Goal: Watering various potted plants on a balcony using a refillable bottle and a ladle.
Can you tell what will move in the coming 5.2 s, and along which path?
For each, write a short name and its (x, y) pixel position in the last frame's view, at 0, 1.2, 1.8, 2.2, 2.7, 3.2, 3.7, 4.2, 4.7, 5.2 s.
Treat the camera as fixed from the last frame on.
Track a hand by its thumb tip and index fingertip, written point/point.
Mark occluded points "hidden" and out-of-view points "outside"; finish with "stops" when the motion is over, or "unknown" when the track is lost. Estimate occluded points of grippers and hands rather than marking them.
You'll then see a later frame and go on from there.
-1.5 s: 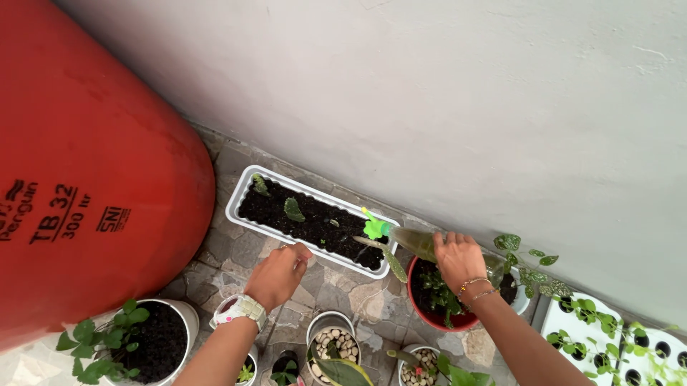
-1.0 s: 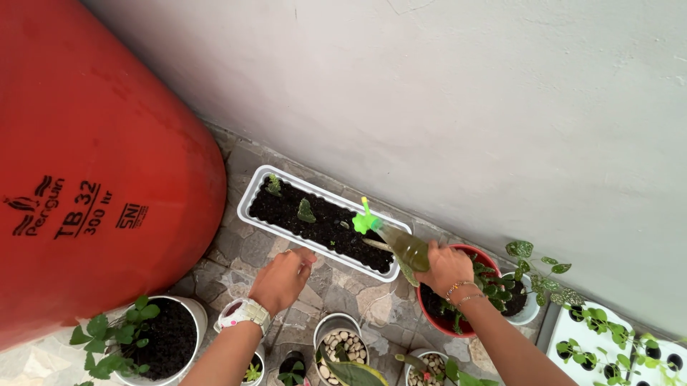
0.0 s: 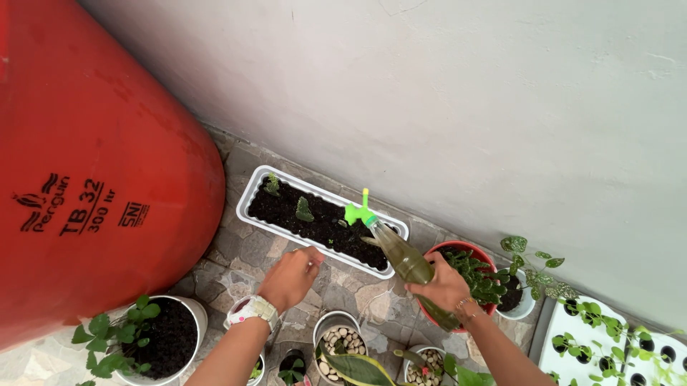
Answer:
plastic bottle with green sprinkler head: (409, 265) (411, 288) (426, 285) (425, 289) (428, 284) (432, 294) (404, 281) (401, 283) (395, 277) (418, 273)
left hand: (316, 265)/(319, 259) (389, 233)/(386, 217) (363, 222)/(362, 209) (350, 239)/(347, 240) (344, 237)/(342, 258) (356, 238)/(356, 230) (389, 247)/(383, 244) (347, 267)/(337, 256) (322, 282)/(321, 274) (322, 276)/(323, 269)
right hand: (408, 288)/(427, 261) (422, 329)/(408, 276) (425, 322)/(423, 265) (428, 329)/(422, 286) (436, 319)/(441, 275) (433, 328)/(422, 285) (396, 344)/(412, 277) (412, 321)/(423, 281) (391, 297)/(407, 280) (412, 277)/(433, 263)

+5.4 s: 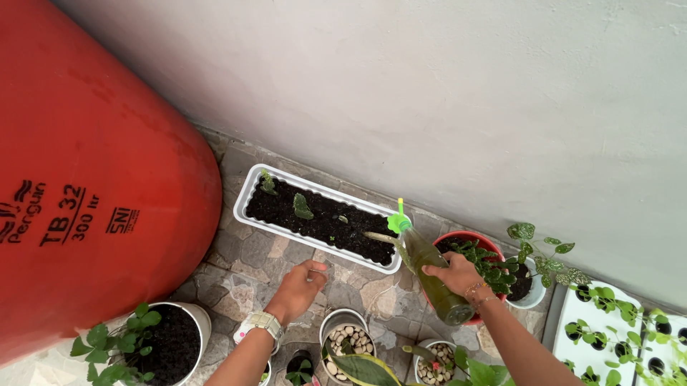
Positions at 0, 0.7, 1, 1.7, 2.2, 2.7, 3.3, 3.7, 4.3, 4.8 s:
plastic bottle with green sprinkler head: (432, 270) (417, 261) (399, 261) (408, 285) (415, 290) (416, 285) (428, 278) (399, 269) (408, 252) (380, 234)
left hand: (323, 279)/(323, 269) (319, 280)/(319, 272) (315, 280)/(314, 272) (317, 282)/(317, 274) (318, 290)/(318, 281) (316, 294)/(316, 286) (307, 289)/(307, 278) (292, 282)/(293, 272) (287, 266)/(288, 257) (289, 250)/(288, 242)
right hand: (425, 268)/(445, 255) (412, 260)/(430, 251) (392, 261)/(406, 253) (409, 299)/(416, 270) (421, 308)/(426, 279) (417, 303)/(427, 269) (421, 284)/(442, 262) (393, 275)/(411, 255) (401, 261)/(420, 238) (378, 240)/(391, 214)

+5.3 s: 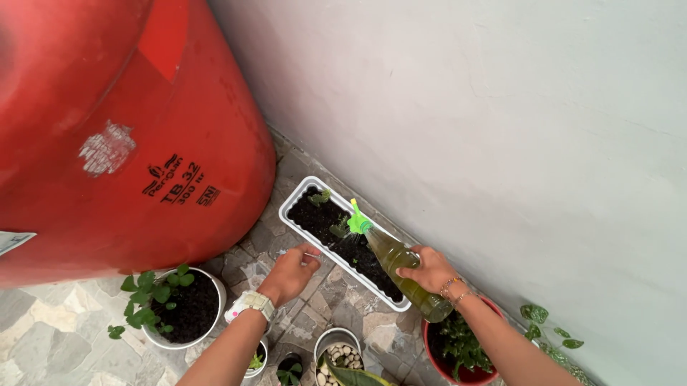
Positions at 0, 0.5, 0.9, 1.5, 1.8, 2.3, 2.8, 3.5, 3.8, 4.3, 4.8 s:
plastic bottle with green sprinkler head: (400, 267) (399, 263) (418, 282) (399, 267) (399, 259) (421, 285) (446, 310) (426, 272) (415, 257) (385, 240) (376, 233)
left hand: (318, 263)/(317, 253) (321, 255)/(319, 248) (320, 256)/(317, 248) (311, 253)/(308, 246) (310, 255)/(308, 247) (316, 268)/(315, 258) (328, 277)/(327, 268) (329, 275)/(328, 266) (325, 262)/(324, 253) (299, 257)/(299, 249) (289, 250)/(289, 244)
right hand: (399, 273)/(413, 251) (397, 268)/(412, 246) (411, 282)/(425, 259) (397, 270)/(411, 248) (396, 264)/(409, 242) (417, 287)/(429, 270) (443, 309)/(461, 292) (421, 276)/(438, 254) (405, 263)/(425, 234) (375, 244)/(389, 216) (368, 234)/(383, 207)

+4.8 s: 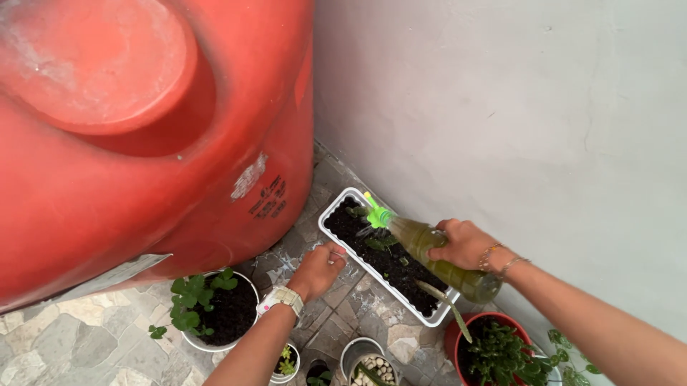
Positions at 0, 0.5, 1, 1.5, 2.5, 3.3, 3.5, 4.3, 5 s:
plastic bottle with green sprinkler head: (435, 252) (425, 255) (444, 218) (415, 214) (402, 258) (406, 259) (405, 260) (403, 294) (404, 320)
left hand: (343, 261)/(341, 254) (337, 264)/(335, 257) (338, 261)/(337, 254) (336, 256)/(334, 248) (337, 261)/(335, 254) (340, 265)/(338, 257) (340, 266)/(339, 257) (350, 269)/(350, 259) (356, 291)/(356, 279)
right hand: (430, 253)/(440, 227) (420, 258)/(430, 238) (432, 220)/(451, 197) (405, 211)/(420, 194) (396, 257)/(411, 243) (401, 257)/(422, 249) (398, 261)/(420, 255) (395, 294)/(421, 285) (403, 313)/(429, 318)

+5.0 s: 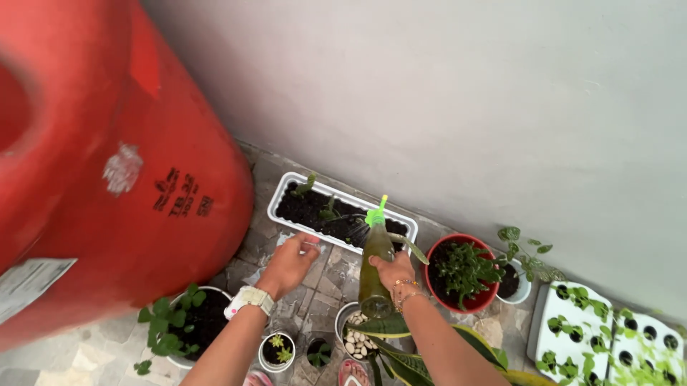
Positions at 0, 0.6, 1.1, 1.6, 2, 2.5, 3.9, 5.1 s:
plastic bottle with green sprinkler head: (377, 264) (373, 274) (349, 273) (344, 274) (336, 274) (316, 274) (306, 251) (311, 254)
left hand: (317, 251)/(316, 242) (304, 245)/(307, 238) (300, 245)/(303, 239) (304, 245)/(308, 240) (303, 245)/(308, 240) (300, 247)/(304, 242) (283, 244)/(287, 239) (285, 241)/(288, 237)
right hand: (372, 258)/(400, 254) (367, 269)/(390, 272) (345, 269)/(368, 270) (341, 273)/(361, 275) (332, 271)/(349, 275) (312, 271)/(327, 275) (304, 245)/(320, 254) (307, 254)/(327, 255)

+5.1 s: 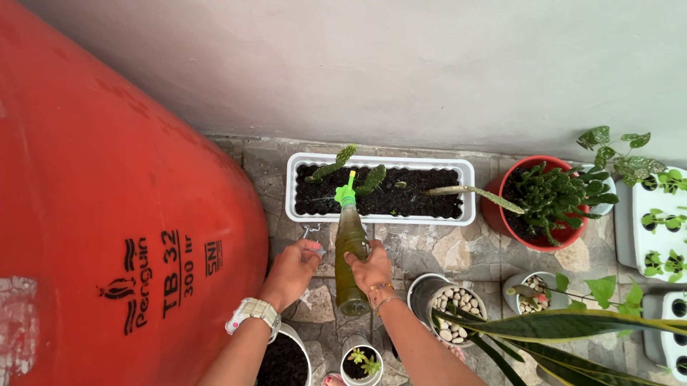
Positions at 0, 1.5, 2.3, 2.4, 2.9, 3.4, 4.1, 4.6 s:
plastic bottle with green sprinkler head: (351, 253) (357, 241) (356, 235) (356, 240) (381, 248) (374, 234) (334, 212) (342, 223)
left hand: (317, 258)/(317, 248) (299, 236)/(301, 227) (305, 245)/(306, 235) (304, 246)/(307, 237) (310, 247)/(311, 238) (313, 244)/(314, 235) (304, 243)/(306, 233) (301, 242)/(303, 232)
right hand: (347, 256)/(369, 245) (348, 242)/(374, 232) (353, 239)/(372, 226) (352, 243)/(368, 228) (381, 265)/(393, 233) (384, 256)/(384, 224) (345, 239)/(347, 204) (345, 238)/(354, 204)

